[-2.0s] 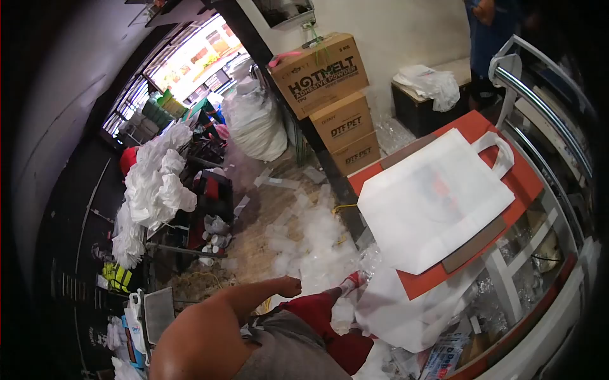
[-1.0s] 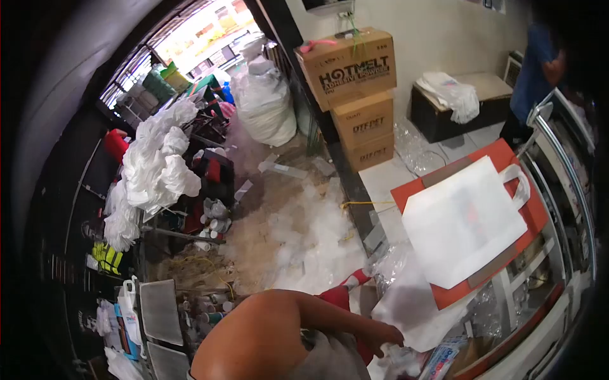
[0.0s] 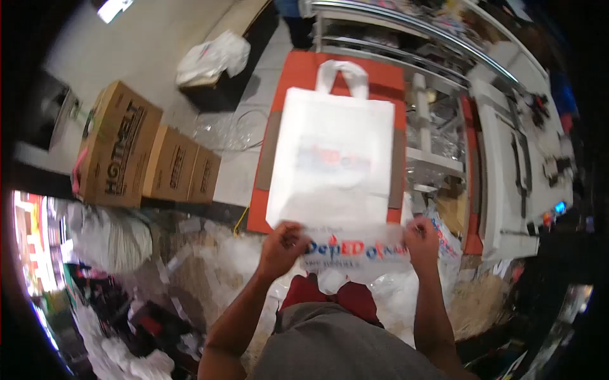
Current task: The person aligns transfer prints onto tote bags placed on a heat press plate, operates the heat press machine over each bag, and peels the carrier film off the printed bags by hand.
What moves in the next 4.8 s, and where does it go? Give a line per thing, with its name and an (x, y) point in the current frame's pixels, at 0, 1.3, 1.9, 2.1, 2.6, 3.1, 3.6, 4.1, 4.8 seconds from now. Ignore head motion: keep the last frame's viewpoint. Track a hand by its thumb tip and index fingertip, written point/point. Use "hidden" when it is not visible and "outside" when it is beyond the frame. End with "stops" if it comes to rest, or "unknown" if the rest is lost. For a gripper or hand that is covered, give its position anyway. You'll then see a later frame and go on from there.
white heat press head with control panel: (519, 171) (519, 171) (519, 171) (519, 171) (519, 171) (519, 171) (511, 157) (473, 156) (418, 162)
DepED logo transfer film: (350, 248) (331, 163) (331, 163) (331, 163) (327, 162) (327, 162) (327, 162) (327, 162) hidden
left hand: (308, 238)/(301, 227) (291, 186)/(287, 167) (293, 190)/(289, 168) (292, 189)/(289, 169) (235, 209)/(231, 196) (237, 271)/(237, 271) (252, 270)/(249, 269) (283, 284)/(281, 284) (335, 338)/(334, 338)
right hand: (405, 229)/(409, 227) (368, 196)/(370, 181) (369, 196)/(371, 181) (369, 195)/(370, 179) (466, 220)/(471, 215) (522, 219)/(526, 215) (511, 220)/(514, 221) (483, 233)/(485, 222) (442, 260)/(446, 248)

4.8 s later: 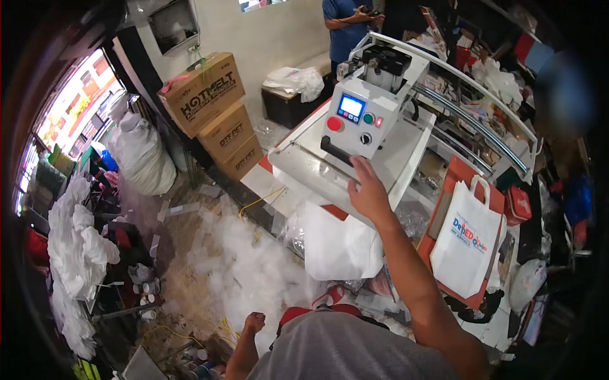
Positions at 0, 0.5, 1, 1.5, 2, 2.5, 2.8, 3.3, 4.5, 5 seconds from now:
white heat press head with control panel: (360, 128) (350, 130) (359, 124) (342, 112) (335, 116) stops
DepED logo transfer film: (469, 234) (469, 234) (469, 234) (469, 234) (466, 238) (454, 228) (347, 230) hidden hidden hidden
white tote bag: (341, 247) (341, 247) (341, 247) (341, 247) (341, 247) (341, 247) (341, 247) (341, 247) (333, 248) (427, 315)
left hand: (262, 315)/(262, 316) (299, 270)/(292, 270) (331, 148)/(329, 141) (320, 144)/(315, 132) (488, 263)/(491, 255) (471, 217)/(468, 214) (382, 223)/(376, 224) (334, 325)/(330, 326) (284, 333)/(281, 332) (379, 300)/(368, 272)
right hand: (355, 175)/(354, 157) (402, 301)/(401, 298) (480, 311)/(478, 310) (487, 272)/(493, 268) (487, 272)/(492, 270) (487, 273)/(492, 270) (491, 273)/(494, 271) (380, 271)/(383, 270) (368, 251)/(368, 253) (450, 308)/(456, 303)

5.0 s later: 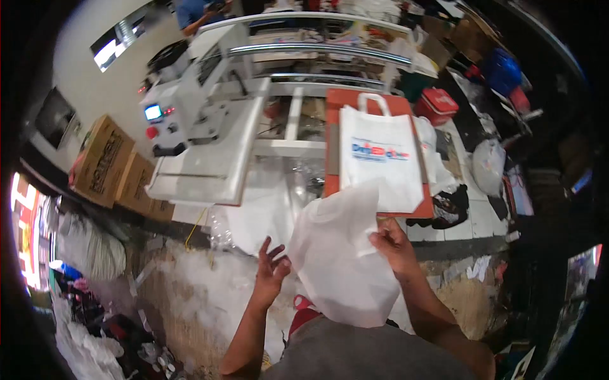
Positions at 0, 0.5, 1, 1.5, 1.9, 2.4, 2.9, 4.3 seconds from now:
white tote bag: (341, 256) (415, 180) (392, 144) (385, 157) (388, 152) (379, 156) (378, 157) (374, 164)
left hand: (289, 263)/(268, 241) (351, 142)/(344, 123) (349, 145)/(349, 133) (347, 167)/(347, 154) (374, 157)/(374, 142) (386, 163)/(384, 145) unknown
right hand: (371, 236)/(376, 228) (457, 144)/(453, 136) (427, 147)/(426, 139) (417, 170)/(418, 163) (414, 148)/(415, 142) (386, 130)/(382, 125) (378, 120)/(377, 119) (362, 107)/(362, 105)

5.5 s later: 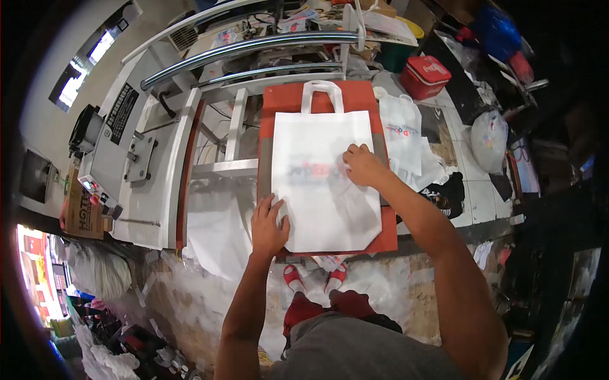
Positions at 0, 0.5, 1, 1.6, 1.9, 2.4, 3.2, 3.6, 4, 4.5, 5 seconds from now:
DepED logo transfer film: hidden hidden hidden hidden hidden (337, 267) (349, 272) (325, 180) (321, 174) stops
left hand: (285, 215)/(282, 199) (247, 262)/(242, 253) (276, 326)/(273, 321) (264, 332)/(261, 328) (265, 326)/(263, 322) (283, 305)/(282, 300) (312, 273)/(311, 265) (285, 170)/(282, 163) (281, 166)/(276, 159) (285, 192)/(283, 179) (290, 196)/(288, 181)
right hand: (350, 167)/(348, 157) (395, 183)/(400, 173) (345, 248)/(345, 244) (347, 237)/(350, 233) (349, 237)/(352, 233) (353, 237)/(356, 232) (376, 247)/(375, 240) (372, 162)/(376, 152) (358, 178)/(360, 170) stops

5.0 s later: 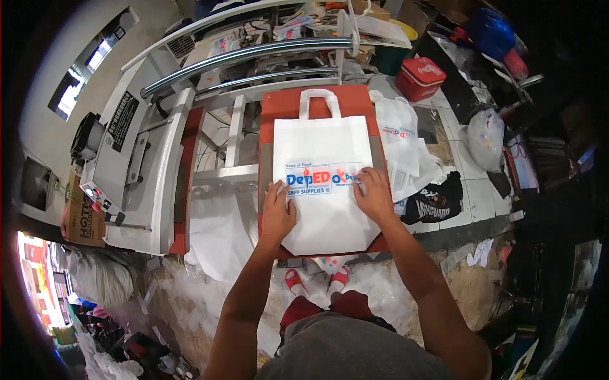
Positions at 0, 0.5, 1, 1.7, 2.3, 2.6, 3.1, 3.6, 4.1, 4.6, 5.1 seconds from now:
white heat press head with control panel: (128, 161) (128, 161) (128, 161) (128, 182) (144, 168) (180, 166) (270, 158) (326, 155) (325, 134) (333, 141) (333, 141)
DepED logo transfer film: (323, 179) (322, 177) (322, 177) (292, 194) (292, 194) (292, 194) hidden hidden hidden hidden hidden
left hand: (291, 199)/(288, 185) (291, 200)/(288, 185) (290, 200)/(285, 182) (232, 320)/(231, 315) (248, 346)/(249, 345) (231, 331)/(232, 330) (225, 302)/(225, 299) (226, 306)/(226, 303) (174, 288)/(177, 285) (151, 214)/(148, 203) (121, 198)/(121, 198)
right hand: (358, 184)/(360, 175) (355, 185)/(359, 175) (351, 188)/(358, 176) (135, 241)/(128, 240) (121, 231)/(110, 224) (147, 230)/(148, 223) (208, 230)/(225, 229) (271, 221)/(281, 224) (278, 228)/(286, 221) (167, 216)/(172, 200) (167, 217)/(173, 202)

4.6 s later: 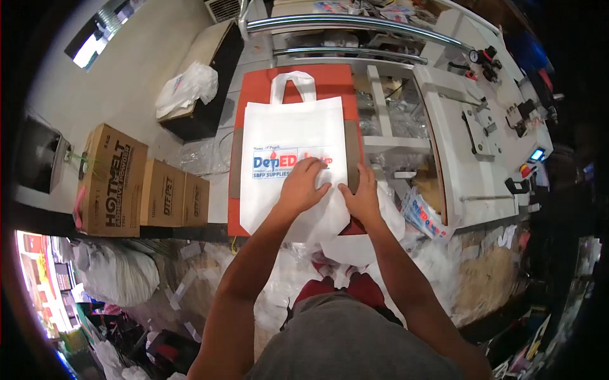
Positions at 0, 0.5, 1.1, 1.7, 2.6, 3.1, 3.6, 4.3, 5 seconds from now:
DepED logo transfer film: (288, 161) (250, 161) (348, 285) hidden hidden hidden hidden hidden hidden
white tote bag: (366, 237) (366, 237) (366, 237) (364, 217) (394, 246) (399, 294) (286, 158) (288, 169) (288, 164)
left hand: (327, 181)/(323, 166) (225, 161)/(222, 160) (336, 303)/(335, 301) (311, 316)/(307, 312) (345, 254)/(339, 253) (326, 256)/(309, 235) (219, 145)/(220, 136) (245, 182)/(243, 168) (244, 186)/(239, 177)
right hand: (343, 185)/(360, 164) (342, 186)/(358, 167) (391, 216)/(401, 209) (376, 204)/(385, 200) (419, 247)/(415, 230) (462, 234)/(458, 224) (353, 125)/(350, 118) (341, 167)/(340, 160) (349, 168)/(353, 160)

